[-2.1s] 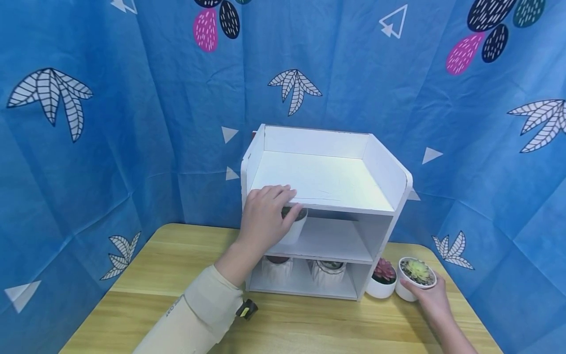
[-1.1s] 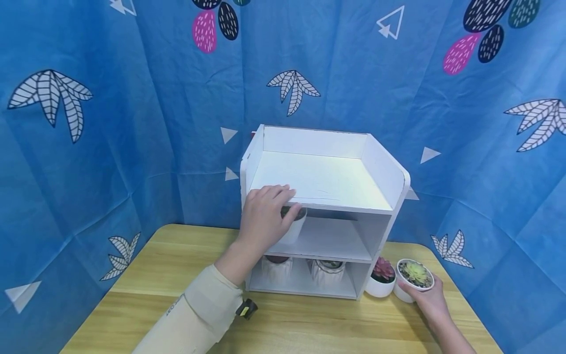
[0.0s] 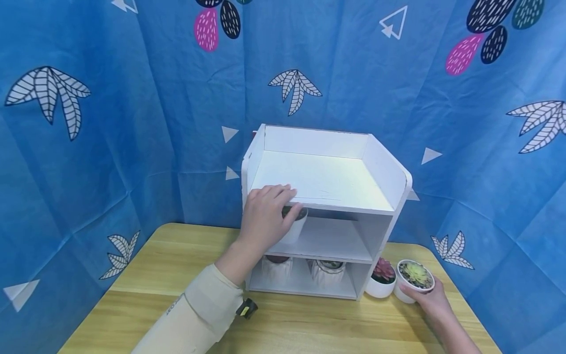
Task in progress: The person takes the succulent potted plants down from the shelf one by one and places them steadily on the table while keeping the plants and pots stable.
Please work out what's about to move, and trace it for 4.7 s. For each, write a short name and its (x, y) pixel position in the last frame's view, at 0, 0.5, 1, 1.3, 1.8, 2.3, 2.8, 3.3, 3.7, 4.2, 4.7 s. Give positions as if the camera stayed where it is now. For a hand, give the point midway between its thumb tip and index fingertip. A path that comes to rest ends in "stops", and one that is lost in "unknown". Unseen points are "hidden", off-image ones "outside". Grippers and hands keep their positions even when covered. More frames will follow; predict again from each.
right hand: (407, 279) (409, 284) (422, 286) (427, 284) (430, 274) (427, 266) (421, 257) (411, 247) (391, 236) (370, 227) (356, 216)

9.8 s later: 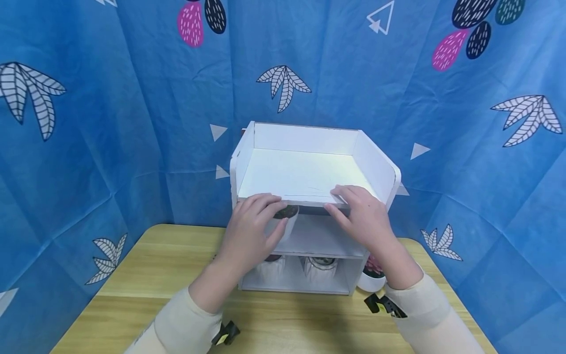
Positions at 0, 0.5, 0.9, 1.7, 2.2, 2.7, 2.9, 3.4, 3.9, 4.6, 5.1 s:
left hand: (283, 213) (281, 225) (277, 226) (271, 220) (270, 214) (272, 210) (272, 209) (274, 208) (273, 208) (274, 212) (273, 214)

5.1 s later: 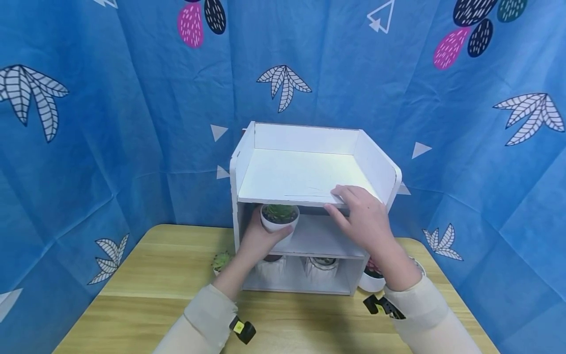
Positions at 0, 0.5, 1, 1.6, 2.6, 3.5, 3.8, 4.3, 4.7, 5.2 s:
bright green rosette succulent in round white pot: (279, 222) (278, 224) (277, 228) (272, 233) (264, 240) (240, 242) (230, 245) (215, 243) (201, 238) (197, 238)
left hand: (274, 215) (273, 216) (273, 221) (267, 227) (260, 235) (236, 237) (227, 238) (209, 235) (196, 231) (191, 232)

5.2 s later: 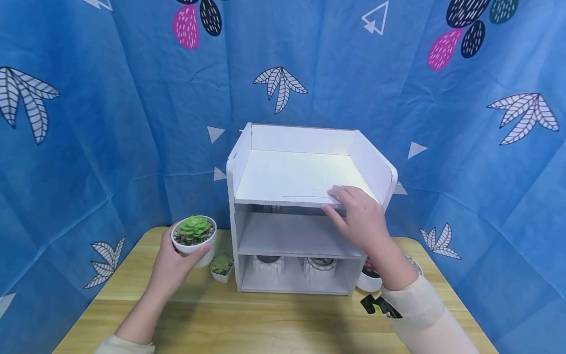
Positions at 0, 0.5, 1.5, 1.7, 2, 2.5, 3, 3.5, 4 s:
bright green rosette succulent in round white pot: (195, 240) (192, 243) (189, 252) (189, 254) (191, 256) (193, 259) stops
left hand: (188, 234) (185, 238) (183, 248) (183, 250) (184, 253) (186, 256) (185, 258) stops

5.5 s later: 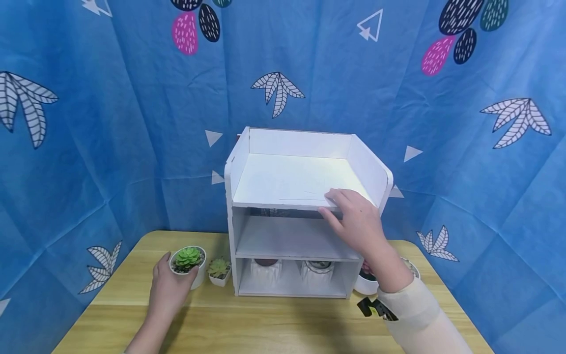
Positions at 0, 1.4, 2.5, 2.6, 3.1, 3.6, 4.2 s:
left hand: (176, 263) (206, 233) (236, 213) (239, 212) (259, 202) (267, 194) (278, 196)

